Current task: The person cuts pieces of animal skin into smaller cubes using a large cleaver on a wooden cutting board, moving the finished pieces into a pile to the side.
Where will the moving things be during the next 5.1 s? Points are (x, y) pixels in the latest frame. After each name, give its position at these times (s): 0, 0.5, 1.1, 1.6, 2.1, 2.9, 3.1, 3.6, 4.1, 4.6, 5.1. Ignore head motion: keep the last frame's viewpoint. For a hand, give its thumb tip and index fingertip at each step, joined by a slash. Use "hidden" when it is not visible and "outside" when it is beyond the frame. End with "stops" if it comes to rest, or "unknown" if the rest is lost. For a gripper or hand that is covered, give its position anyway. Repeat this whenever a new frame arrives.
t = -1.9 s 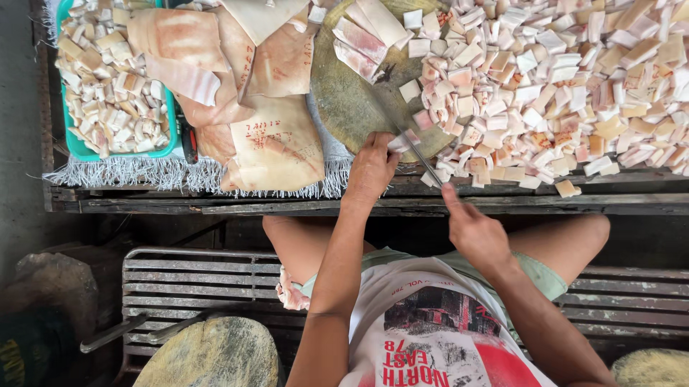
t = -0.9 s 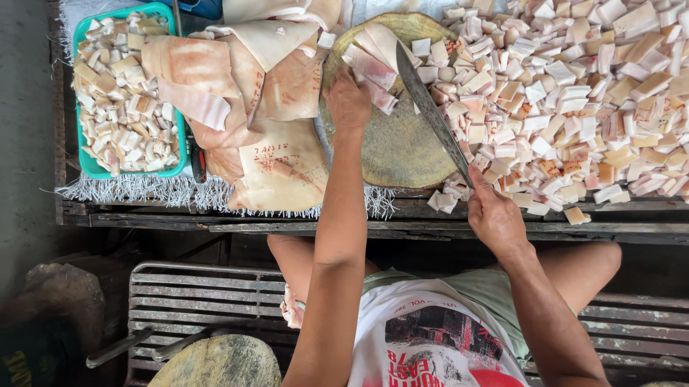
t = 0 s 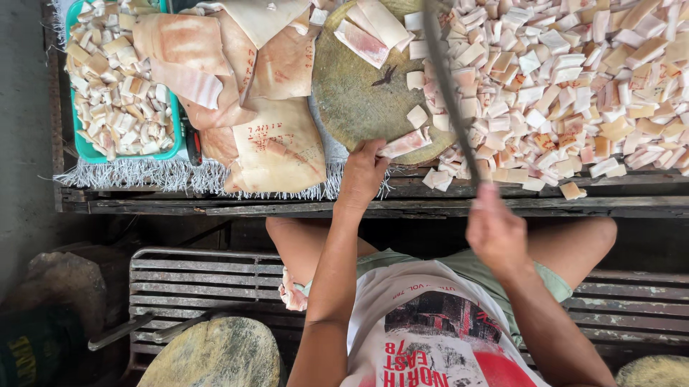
large steel cleaver: (461, 134) (500, 118) (516, 124) (428, 151) (441, 117) (453, 130) (487, 126) (475, 119) (445, 129) (425, 146) (421, 159)
red-streaked skin strip: (362, 43) (362, 43) (362, 43) (362, 43) (368, 44) (385, 149) (385, 151) (389, 146) stops
left hand: (387, 158)/(382, 142) (394, 155)/(389, 144) (401, 154)/(394, 144) (370, 134)/(365, 135) (362, 46)/(343, 21) (369, 153)/(368, 145) (377, 164)/(370, 149) (386, 158)/(376, 136) (390, 160)/(383, 142) (395, 157)/(385, 141) (395, 162)/(387, 147)
right hand: (475, 207)/(486, 176) (491, 208)/(512, 182) (495, 213)/(519, 186) (467, 227)/(467, 191) (471, 176)/(468, 143) (479, 200)/(485, 166) (487, 206)/(509, 180) (490, 201)/(504, 168) (475, 204)/(481, 172) (456, 211)/(457, 180) (456, 217)/(452, 183)

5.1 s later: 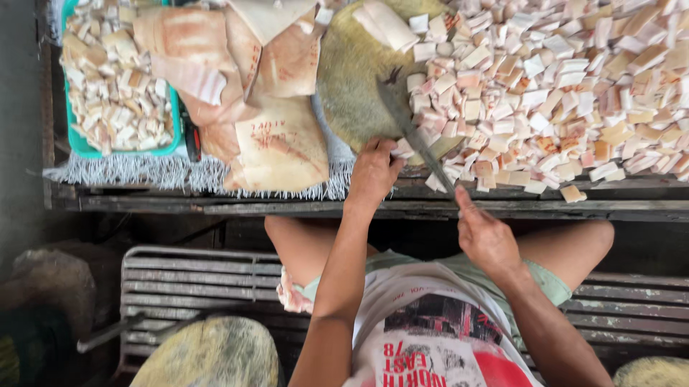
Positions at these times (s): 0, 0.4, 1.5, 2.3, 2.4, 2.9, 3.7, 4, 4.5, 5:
large steel cleaver: (428, 159) (422, 155) (472, 106) (447, 142) (449, 130) (433, 146) (515, 123) (425, 153) stops
pale skin strip: (391, 25) (391, 25) (395, 20) (393, 138) (394, 138) (389, 145) (401, 138) (396, 146) stops
left hand: (402, 161)/(394, 146) (400, 165)/(390, 147) (393, 29)/(406, 14) (393, 157)/(378, 133) (386, 158)/(377, 133) (382, 160)/(374, 139) (394, 156)/(390, 144) (391, 162)/(391, 148) (396, 157)/(393, 148) (395, 162)/(384, 149)
right hand: (462, 217)/(460, 183) (462, 221)/(462, 190) (488, 179)/(498, 146) (470, 206)/(477, 172) (476, 205)/(483, 169) (464, 217)/(463, 178) (503, 207)/(527, 178) (462, 212)/(458, 180) (457, 217)/(452, 182) (455, 214)/(457, 186)

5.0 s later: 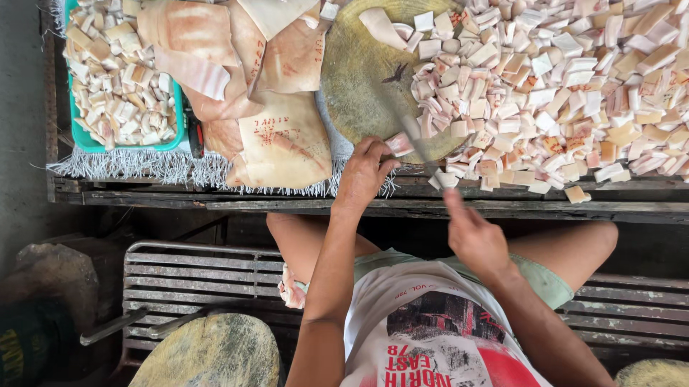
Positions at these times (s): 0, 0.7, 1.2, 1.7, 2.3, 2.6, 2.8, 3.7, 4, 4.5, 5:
large steel cleaver: (425, 156) (438, 140) (451, 117) (455, 129) (446, 148) (486, 122) (474, 123) (460, 136) (419, 156) (432, 167) (557, 96)
curved pale skin strip: (382, 28) (382, 28) (390, 40) (411, 133) (404, 143) (403, 144) (406, 145) (398, 150) (397, 150) (403, 148) hidden
heap of skin cubes: (516, 95) (516, 95) (516, 95) (516, 95) (516, 95) (516, 95) (516, 95) (516, 95) (516, 95) (516, 95) (530, 82)
left hand: (397, 164)/(386, 151) (368, 68)/(371, 54) (381, 62)/(385, 41) (407, 148)/(402, 133) (386, 170)/(387, 150) (386, 165)/(388, 154) (391, 168)/(389, 155) (396, 165)/(389, 156) (397, 167)/(391, 158) (400, 171)/(383, 141) (504, 138)/(484, 64)
right hand: (457, 217)/(460, 189) (468, 203)/(467, 170) (470, 180)/(475, 146) (475, 199)/(481, 165) (478, 205)/(479, 179) (505, 211)/(515, 178) (483, 208)/(493, 180) (485, 219)/(493, 186) (456, 223)/(451, 189) (472, 223)/(467, 192) (550, 156)/(569, 122)

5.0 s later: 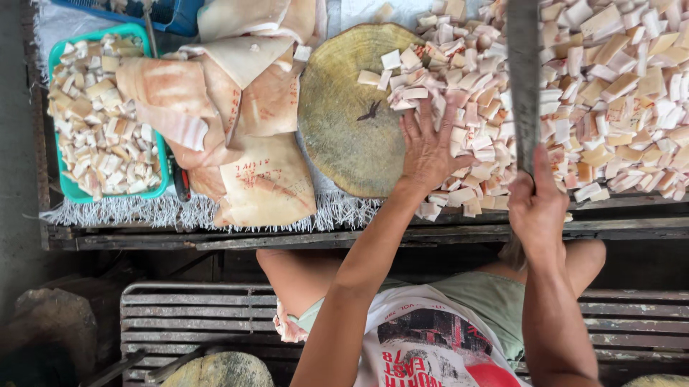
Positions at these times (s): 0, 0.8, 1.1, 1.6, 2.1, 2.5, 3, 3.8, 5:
large steel cleaver: (525, 124) (604, 122) (601, 133) (672, 146) outside outside outside (685, 160) (482, 137)
heap of skin cubes: (497, 113) (533, 89) (525, 106) (539, 97) (542, 95) (547, 91) (543, 77) (526, 119) (526, 119)
left hand: (481, 163)/(453, 96) (515, 130)/(499, 81) (528, 207)/(518, 156) (543, 153)/(590, 117) (595, 122)/(636, 92) (632, 118)/(667, 89) outside (620, 136)/(619, 129) (434, 141)/(431, 146)
right hand: (525, 181)/(539, 148) (559, 197)/(591, 170) (552, 206)/(586, 184) (603, 211)/(646, 199) (626, 212)/(676, 204) (668, 217)/outside outside (639, 197)/(687, 179) (474, 181)/(498, 144)

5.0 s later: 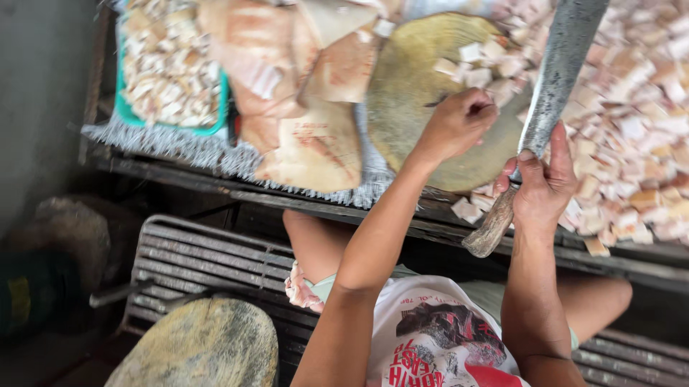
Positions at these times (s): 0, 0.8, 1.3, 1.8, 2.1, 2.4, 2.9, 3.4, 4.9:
large steel cleaver: (544, 113) (381, 75) (410, 77) (312, 47) (297, 35) (455, 62) (519, 165) (550, 167) (495, 164)
tan and white skin sheet: (250, 30) (233, 28) (234, 34) (208, 14) outside (328, 43) (483, 159) (486, 162) (518, 150)
left hand: (494, 110)/(488, 116) (284, 32)/(264, 18) (296, 37)/(228, 4) (263, 34)/(227, 5) (232, 26)/(202, 2) (349, 80)/(353, 62) (440, 175)/(433, 162) (429, 174)/(418, 170) (446, 142)/(437, 134)
right hand: (525, 155)/(558, 123) (386, 122)/(396, 82) (416, 127)/(429, 87) (322, 76)/(326, 38) (304, 56)/(306, 13) (454, 114)/(475, 66) (526, 236)/(541, 206) (560, 247)/(585, 219) (525, 230)/(529, 198)

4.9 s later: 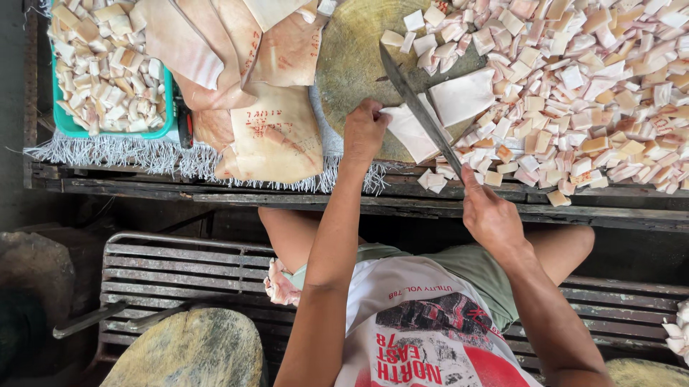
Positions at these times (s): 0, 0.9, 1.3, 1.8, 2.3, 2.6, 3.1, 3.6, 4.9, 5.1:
large steel cleaver: (434, 131) (445, 135) (456, 126) (444, 132) (436, 146) (538, 130) (508, 127) (488, 127) (460, 141) (460, 136)
tan and white skin sheet: (441, 110) (475, 91) stops
white skin strip: (409, 131) (400, 141) (399, 152) (397, 157) (402, 154) (407, 146) (409, 143) stops
white skin strip: hidden (435, 111) (435, 111) (435, 111) (435, 111) (435, 111) (435, 111) (435, 111) (437, 93) (443, 97)
left hand: (389, 115)/(380, 108) (383, 133)/(374, 122) (383, 166)/(374, 150) (385, 169)/(375, 156) (394, 161)/(383, 145) (398, 159)/(387, 145) (400, 153)/(389, 144) (402, 154)/(391, 148) (419, 103)/(404, 90) (424, 98)/(415, 93)
right hand: (468, 193)/(467, 160) (468, 197)/(470, 164) (476, 207)/(487, 175) (471, 211)/(474, 174) (466, 216)/(465, 181) (507, 216)/(544, 190) (507, 212)/(529, 187) (499, 216)/(517, 187) (472, 217)/(484, 186) (470, 209)/(482, 179)

